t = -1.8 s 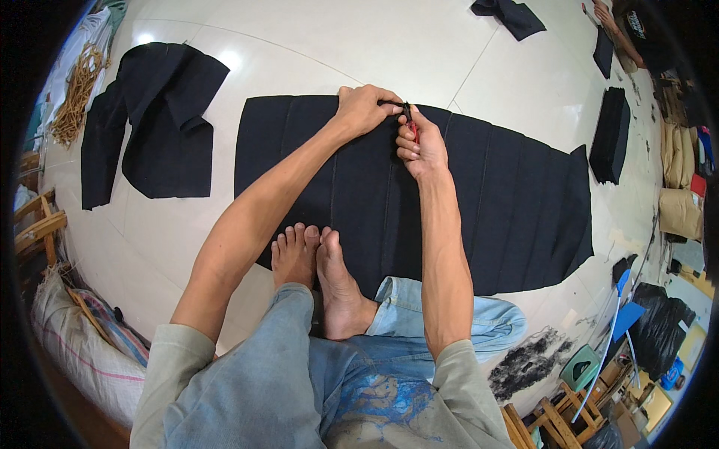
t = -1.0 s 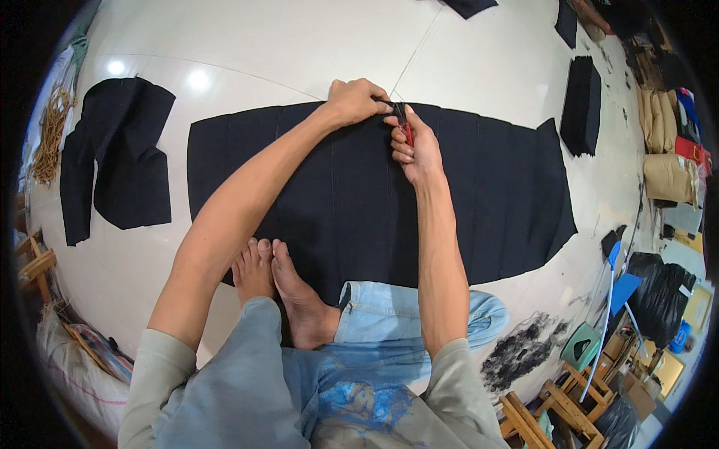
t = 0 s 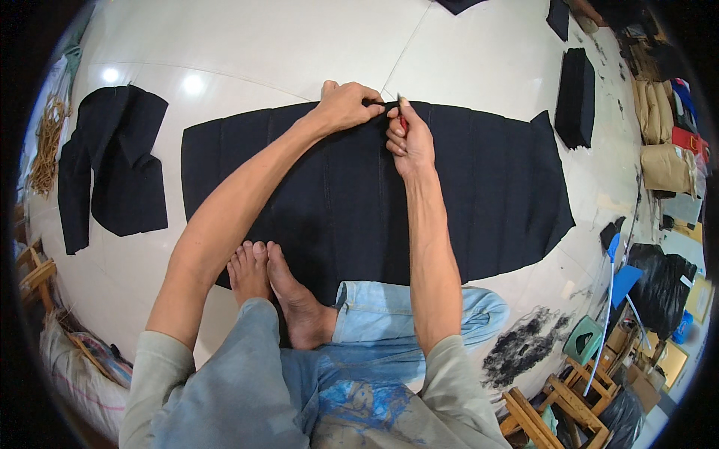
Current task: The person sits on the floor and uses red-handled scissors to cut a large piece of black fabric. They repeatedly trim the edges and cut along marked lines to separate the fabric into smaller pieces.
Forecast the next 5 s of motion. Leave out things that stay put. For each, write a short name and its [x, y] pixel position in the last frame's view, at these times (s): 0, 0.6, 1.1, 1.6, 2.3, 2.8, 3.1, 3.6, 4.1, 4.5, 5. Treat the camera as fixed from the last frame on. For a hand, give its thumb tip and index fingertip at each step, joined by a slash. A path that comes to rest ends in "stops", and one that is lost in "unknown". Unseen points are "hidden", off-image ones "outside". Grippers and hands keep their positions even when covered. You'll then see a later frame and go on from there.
red-handled scissors: [402, 117] [440, 124] [439, 120] [438, 121] [470, 145] [468, 194] [417, 246] [414, 163] [396, 134] [393, 130] [394, 128]
large black fabric with marked lines: [374, 193] [387, 193] [388, 198] [386, 193] [391, 190] [355, 170] [323, 198] [332, 200] [342, 200] stops
left hand: [384, 115]/[380, 106] [423, 111]/[420, 103] [422, 108]/[421, 103] [423, 110]/[422, 104] [399, 138]/[401, 99] [269, 169]/[261, 126] [203, 170]/[201, 156] [388, 129]/[378, 105] [384, 118]/[377, 109] [381, 117]/[379, 114] [382, 124]/[381, 117]
right hand: [410, 102]/[393, 115] [444, 109]/[424, 119] [443, 107]/[425, 118] [440, 106]/[431, 121] [482, 134]/[461, 143] [455, 192]/[480, 190] [406, 241]/[423, 235] [426, 146]/[398, 157] [404, 119]/[381, 132] [400, 116]/[378, 129] [402, 112]/[387, 126]

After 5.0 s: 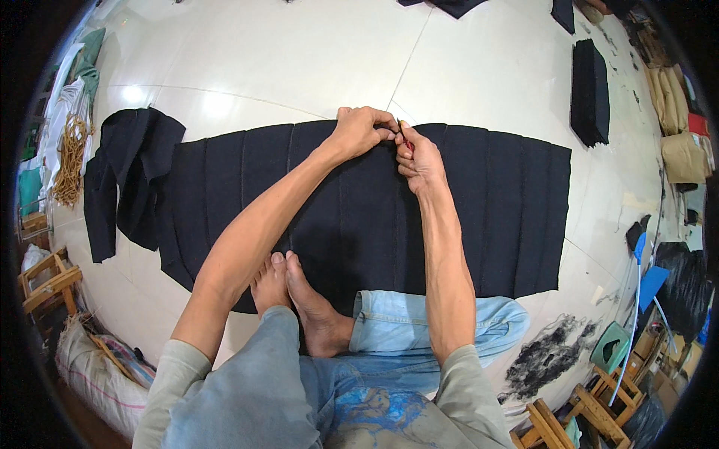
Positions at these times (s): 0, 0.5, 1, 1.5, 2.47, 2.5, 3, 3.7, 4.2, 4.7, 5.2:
red-handled scissors: [404, 138] [463, 152] [454, 144] [479, 141] [493, 148] [492, 148] [494, 139] [520, 148] [522, 146] [528, 142] [543, 203]
large black fabric with marked lines: [357, 211] [385, 210] [391, 209] [389, 209] [419, 210] [419, 210] [417, 207] [447, 204] [447, 203] [449, 204] [423, 206]
left hand: [393, 135]/[392, 128] [446, 135]/[438, 126] [440, 130]/[436, 125] [450, 134]/[442, 128] [478, 131]/[473, 127] [478, 131]/[473, 127] [481, 138]/[472, 131] [505, 134]/[501, 129] [506, 135]/[505, 129] [509, 135]/[506, 131] [412, 224]/[418, 183]
right hand: [411, 121]/[398, 136] [471, 137]/[445, 145] [458, 129]/[437, 140] [488, 128]/[465, 134] [496, 134]/[477, 142] [496, 134]/[477, 142] [499, 127]/[488, 137] [524, 134]/[508, 142] [523, 131]/[510, 141] [534, 130]/[521, 141] [536, 194]/[550, 194]

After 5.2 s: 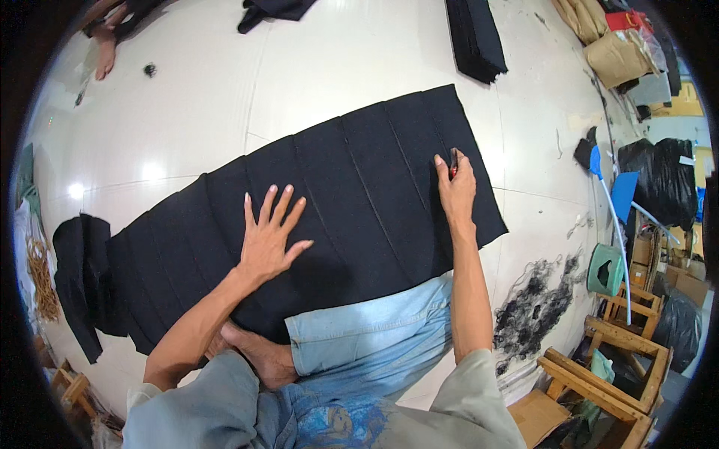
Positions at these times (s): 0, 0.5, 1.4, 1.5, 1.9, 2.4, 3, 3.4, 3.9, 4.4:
red-handled scissors: [454, 164] [386, 186] [344, 137] [342, 138] [334, 141] [335, 141] [349, 129] [338, 267] [353, 182] [387, 229]
large black fabric with marked lines: [315, 219] [258, 227] [255, 239] [257, 239] [259, 240] [260, 241] [259, 239] [249, 237] [222, 192] [229, 209]
left hand: [313, 238]/[306, 197] [179, 222]/[188, 193] [325, 136]/[314, 130] [325, 132]/[316, 128] [321, 133]/[318, 128] [320, 133]/[318, 127] [318, 138]/[314, 114] [196, 279]/[173, 254] [160, 234]/[133, 214] [137, 286]/[126, 271]
right hand: [441, 159]/[460, 152] [373, 190]/[391, 179] [349, 115]/[326, 134] [347, 118]/[323, 136] [334, 123]/[318, 142] [333, 123]/[318, 143] [349, 114]/[335, 133] [324, 264]/[345, 246] [342, 190]/[358, 172] [381, 230]/[392, 235]

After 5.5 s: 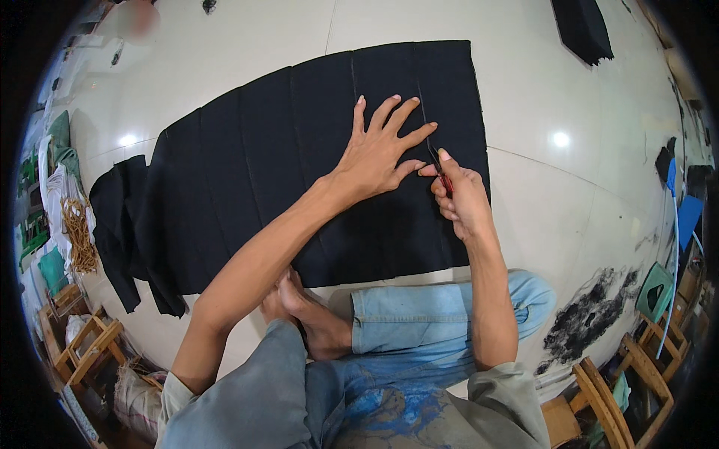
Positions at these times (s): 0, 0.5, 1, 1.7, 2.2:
red-handled scissors: [440, 169] [442, 171] [442, 171] [439, 172] [408, 200]
right hand: [445, 151]/[425, 177] [445, 150]/[425, 172] [444, 149]/[428, 172] [437, 151]/[429, 173] [414, 176]/[387, 192]

